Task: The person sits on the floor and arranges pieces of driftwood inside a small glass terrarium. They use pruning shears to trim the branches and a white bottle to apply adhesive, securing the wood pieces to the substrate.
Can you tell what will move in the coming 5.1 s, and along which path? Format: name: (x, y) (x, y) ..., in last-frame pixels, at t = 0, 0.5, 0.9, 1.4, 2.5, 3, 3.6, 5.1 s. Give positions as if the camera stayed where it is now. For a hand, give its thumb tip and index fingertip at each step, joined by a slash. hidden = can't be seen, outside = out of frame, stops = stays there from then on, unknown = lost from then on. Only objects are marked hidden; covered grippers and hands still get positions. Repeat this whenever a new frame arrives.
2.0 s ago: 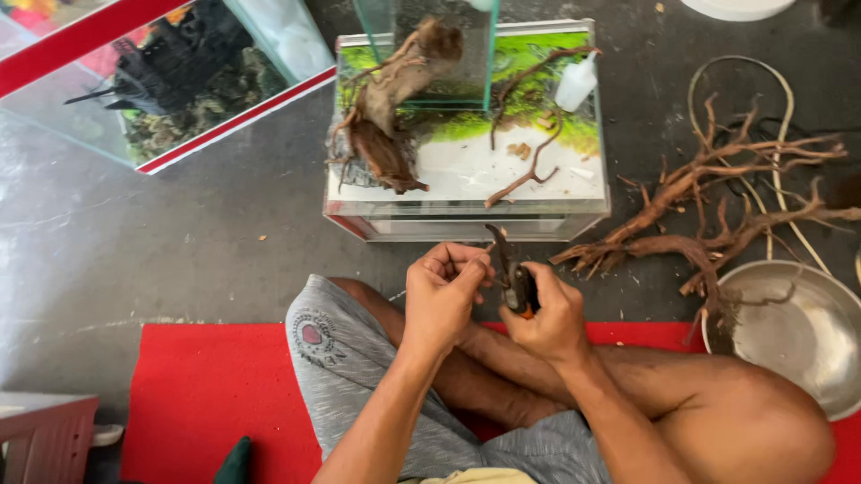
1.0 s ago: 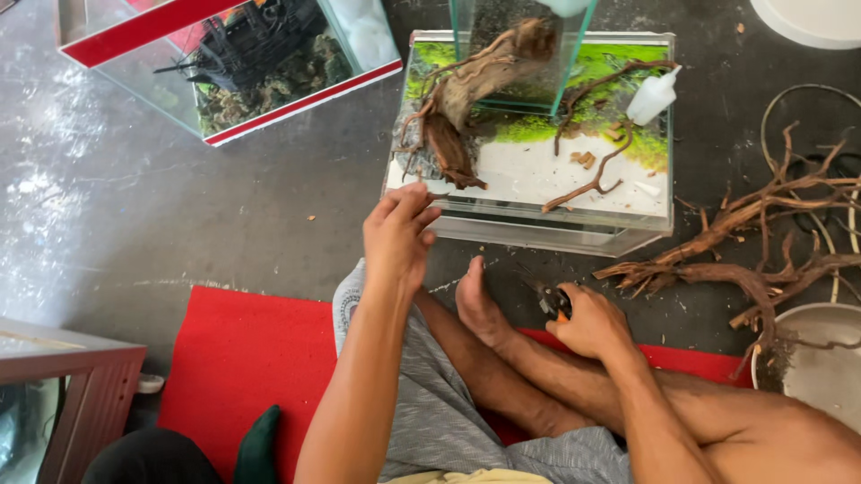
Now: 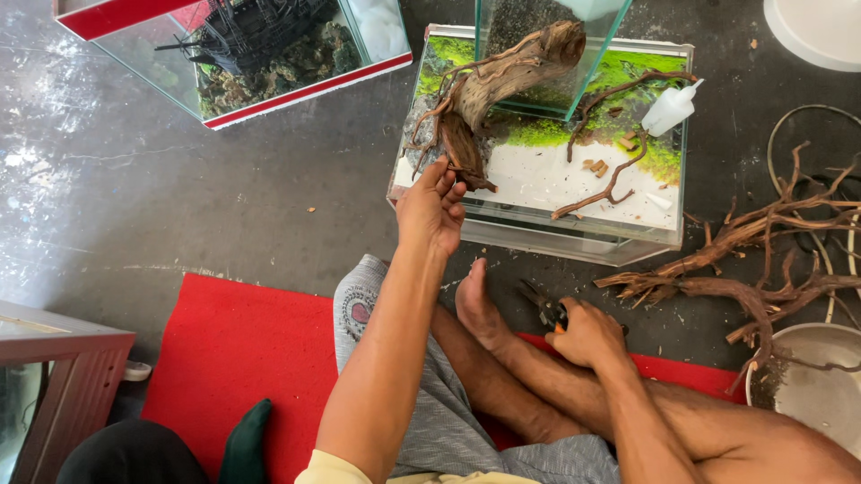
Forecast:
small brown twig: (453, 168) (453, 170) (456, 171) (458, 171) (458, 172) (457, 176) (466, 173) (474, 169)
left hand: (446, 158)/(446, 169) (445, 156)/(444, 173) (448, 155)/(446, 174) (451, 158)/(449, 176) (458, 170)/(452, 163) (453, 175)/(448, 164) (457, 177)/(447, 164) (465, 171)/(454, 163)
right hand: (545, 336)/(561, 306) (543, 333)/(566, 295) (513, 264)/(517, 262) (469, 171)/(468, 164) (460, 170)/(458, 170) (464, 173)/(464, 171) (486, 174)/(478, 166) (687, 215)/(688, 208)

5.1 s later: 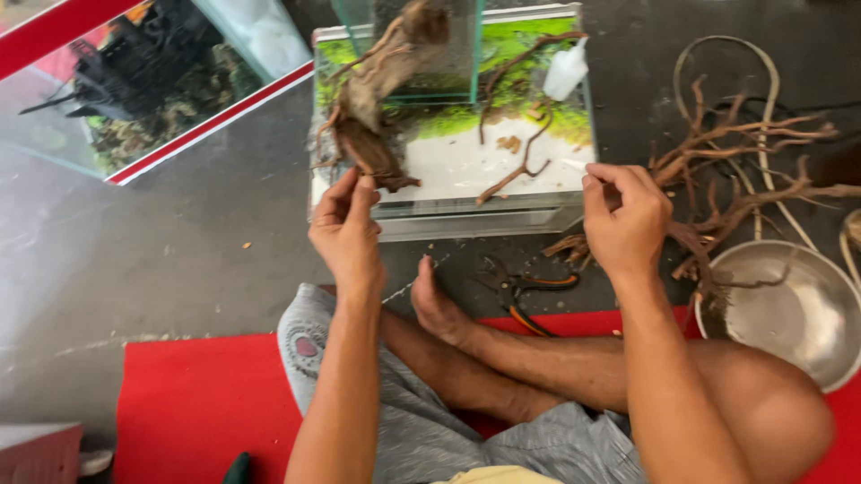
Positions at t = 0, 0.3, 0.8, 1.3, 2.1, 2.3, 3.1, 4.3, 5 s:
right hand: (590, 177)/(589, 170) (559, 187)/(559, 183) (557, 192)/(554, 185) (557, 188)/(561, 183) (550, 183)/(554, 175) (466, 190)/(464, 182) (384, 186)/(369, 183) (456, 203)/(445, 195) (384, 181)/(372, 175)

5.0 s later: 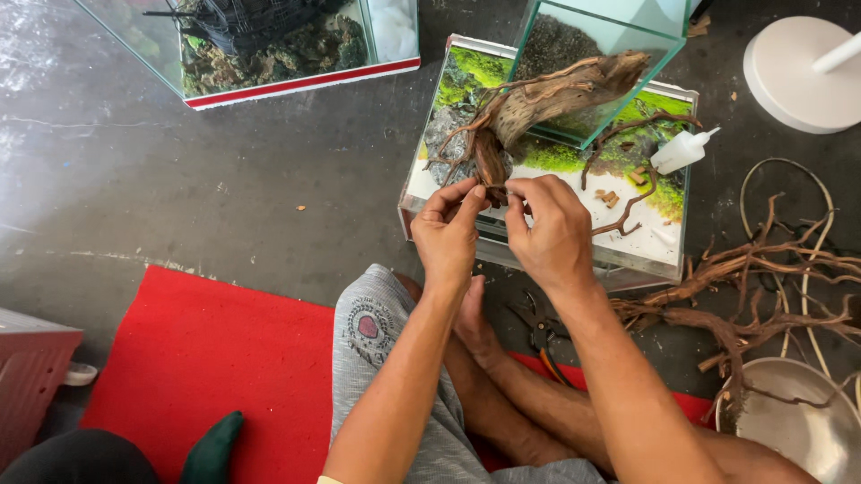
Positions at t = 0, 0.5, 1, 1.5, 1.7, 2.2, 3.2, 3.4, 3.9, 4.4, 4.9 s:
right hand: (515, 194)/(508, 185) (511, 198)/(500, 193) (509, 199)/(498, 193) (509, 199)/(498, 191) (514, 199)/(500, 189) (543, 192)/(539, 175) (519, 189)/(517, 166) (519, 185)/(513, 167) (510, 188)/(512, 152) (511, 196)/(517, 146) (507, 207)/(506, 164)

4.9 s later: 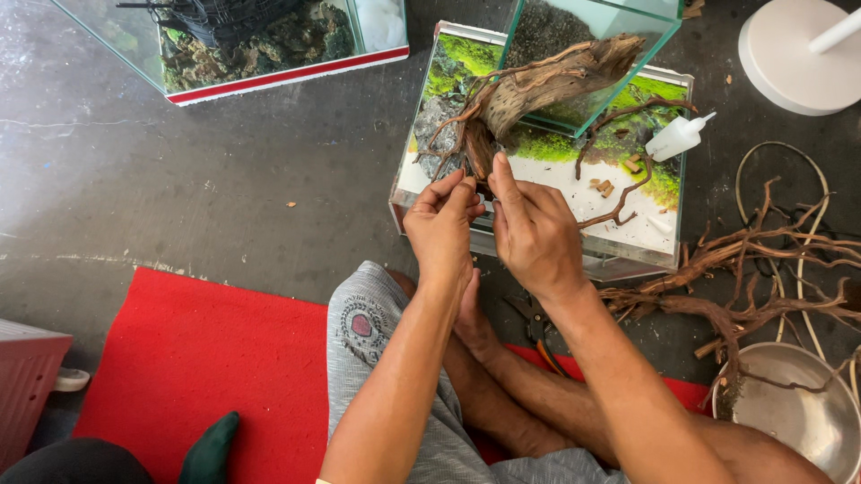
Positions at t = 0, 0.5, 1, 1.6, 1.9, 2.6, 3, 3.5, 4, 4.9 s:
right hand: (499, 199)/(495, 155) (501, 191)/(524, 131) (498, 192)/(493, 142) (506, 187)/(535, 127) (504, 184)/(531, 125) (507, 184)/(520, 135) (506, 182)/(521, 133) (505, 183)/(516, 140) stops

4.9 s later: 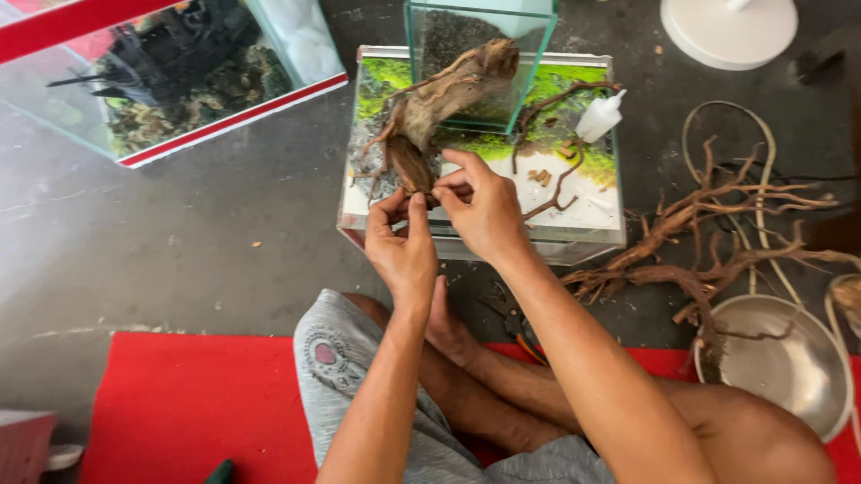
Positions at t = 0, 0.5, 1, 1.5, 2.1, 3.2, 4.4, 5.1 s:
white glue bottle: (600, 117) (600, 117) (604, 115) (570, 137) (467, 180) (457, 182) (622, 139) (619, 122)
left hand: (414, 196)/(401, 191) (419, 196)/(407, 193) (420, 194)/(408, 191) (421, 195)/(409, 191) (419, 195)/(406, 192) (417, 194)/(405, 192) (390, 234)/(391, 227) (441, 275)/(443, 270)
right hand: (440, 191)/(444, 154) (537, 156)/(537, 138) (591, 126)/(636, 97) (560, 149)/(573, 120) (480, 181)/(466, 166) (466, 170)/(464, 171) (604, 146)/(633, 128) (605, 135)/(632, 113)

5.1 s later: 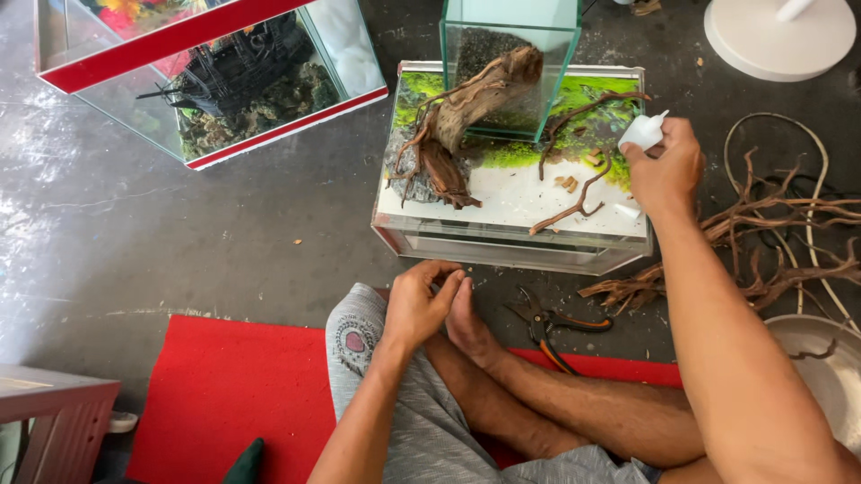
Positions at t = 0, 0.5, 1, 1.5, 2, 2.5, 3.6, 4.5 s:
right hand: (627, 146)/(655, 125) (623, 138)/(649, 115) (624, 139)/(651, 114) (634, 135)/(656, 116) (616, 143)/(643, 116) (611, 143)/(642, 115) (810, 204)/(840, 211) (827, 248)/(826, 242)

